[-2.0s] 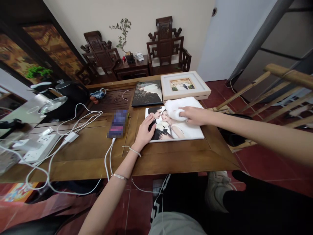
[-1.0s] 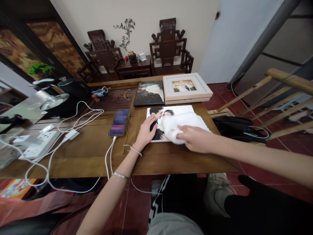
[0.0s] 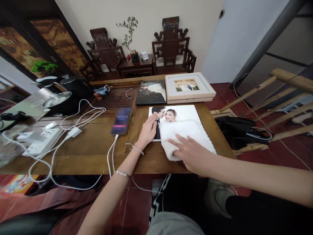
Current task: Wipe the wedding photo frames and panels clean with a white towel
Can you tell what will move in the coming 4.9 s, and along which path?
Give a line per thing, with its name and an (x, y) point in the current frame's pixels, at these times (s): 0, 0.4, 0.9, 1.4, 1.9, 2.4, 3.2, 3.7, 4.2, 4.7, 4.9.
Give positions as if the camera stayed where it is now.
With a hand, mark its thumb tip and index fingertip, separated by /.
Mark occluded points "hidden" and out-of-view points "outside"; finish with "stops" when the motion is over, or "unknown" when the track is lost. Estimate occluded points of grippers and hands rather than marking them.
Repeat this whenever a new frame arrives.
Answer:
white towel: (186, 138) (180, 119) (167, 123) (183, 123) (159, 108) (182, 109) (193, 133) (188, 107) (194, 125) (191, 125) (184, 113)
left hand: (156, 121)/(160, 115) (156, 123)/(160, 116) (148, 116)/(150, 107) (158, 121)/(162, 118) (157, 123)/(161, 119) (157, 123)/(161, 117) stops
right hand: (185, 159)/(173, 154) (179, 131)/(171, 130) (169, 136)/(161, 137) (187, 134)/(179, 135) (159, 116)/(155, 117) (183, 114)/(179, 115) (207, 148)/(200, 152) (191, 114)/(186, 115) (200, 144)/(188, 145) (197, 139)/(186, 140) (185, 123)/(179, 124)

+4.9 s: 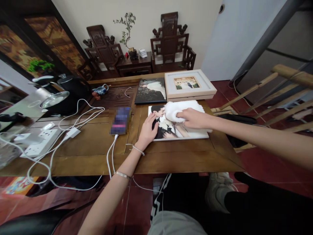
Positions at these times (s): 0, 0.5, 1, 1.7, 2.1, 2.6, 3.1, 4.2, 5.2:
white towel: (185, 112) (186, 119) (182, 123) (169, 122) (195, 128) (181, 111) (174, 115) (237, 85) (195, 122)
white wedding photo panel with gold stand: (177, 122) (177, 122) (177, 122) (177, 122) (177, 122) (177, 122) (171, 119) (176, 116) (174, 128)
left hand: (157, 122)/(159, 115) (158, 123)/(159, 115) (157, 121)/(159, 115) (148, 116)/(150, 106) (158, 121)/(159, 114) (155, 117)/(156, 110) (138, 119)/(141, 100) (148, 120)/(151, 119) (151, 120)/(150, 123)
right hand: (185, 122)/(179, 123) (189, 135)/(178, 135) (190, 138)/(178, 139) (171, 137)/(161, 138) (206, 147)/(194, 150) (180, 125)/(172, 124) (175, 137)/(169, 136) (234, 81)/(244, 70) (196, 137)/(197, 139)

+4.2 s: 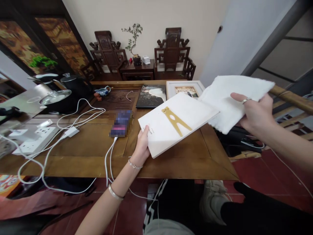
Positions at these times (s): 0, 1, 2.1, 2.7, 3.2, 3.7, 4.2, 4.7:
white towel: (232, 99) (193, 129) (191, 125) (189, 115) (199, 143) (188, 113) (201, 144) (190, 124)
white wedding photo panel with gold stand: (176, 123) (174, 134) (173, 128) stops
left hand: (149, 125)/(152, 124) (151, 125)/(150, 128) (156, 129)/(154, 122) (154, 128)/(155, 122) stops
right hand: (230, 95)/(239, 87) (193, 144)/(195, 146) (190, 137)/(186, 139) (193, 124)/(181, 125) (207, 160)/(191, 160) (193, 122)/(184, 124) (210, 162)/(194, 162) (196, 135)/(185, 134)

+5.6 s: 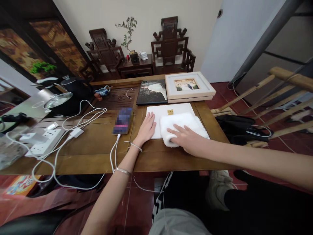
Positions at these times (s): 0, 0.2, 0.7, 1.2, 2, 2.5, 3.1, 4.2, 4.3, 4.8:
white towel: (181, 129) (176, 114) (175, 122) (178, 124) (171, 130) (166, 108) (178, 106) (188, 107) (187, 105) (190, 115)
left hand: (155, 122)/(156, 114) (155, 122)/(156, 115) (154, 122)/(156, 114) (154, 122)/(156, 115) (148, 115)/(151, 110) (156, 122)/(157, 115) stops
right hand: (184, 140)/(170, 141) (180, 124)/(166, 125) (177, 133)/(164, 133) (180, 135)/(169, 137) (168, 142)/(164, 146) (166, 115)/(157, 116) (174, 107)/(170, 108) (195, 113)/(188, 116) (193, 110)/(186, 112) (203, 123)/(198, 125)

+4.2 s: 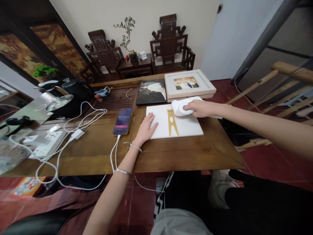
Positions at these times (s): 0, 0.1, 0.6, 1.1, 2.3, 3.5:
white towel: (188, 106) (187, 104) (190, 114) (194, 126) (178, 127) (172, 124)
right hand: (195, 112)/(188, 115) (193, 109)/(186, 111) (203, 122)/(198, 124) (209, 136)/(202, 139) (185, 139)/(168, 141) (172, 134)/(162, 135)

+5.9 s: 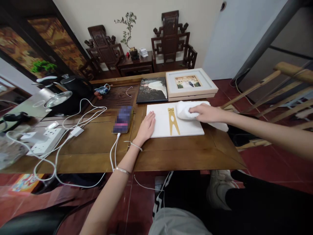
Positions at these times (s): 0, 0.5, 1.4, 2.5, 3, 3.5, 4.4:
white towel: (195, 112) (194, 120) (196, 121) (188, 112) (190, 126) (184, 108) (176, 113)
right hand: (199, 117)/(193, 119) (206, 123)/(199, 126) (206, 130)/(201, 133) (186, 118)/(180, 120) (200, 138)/(190, 140) (185, 120)/(170, 112) (178, 124)/(165, 123)

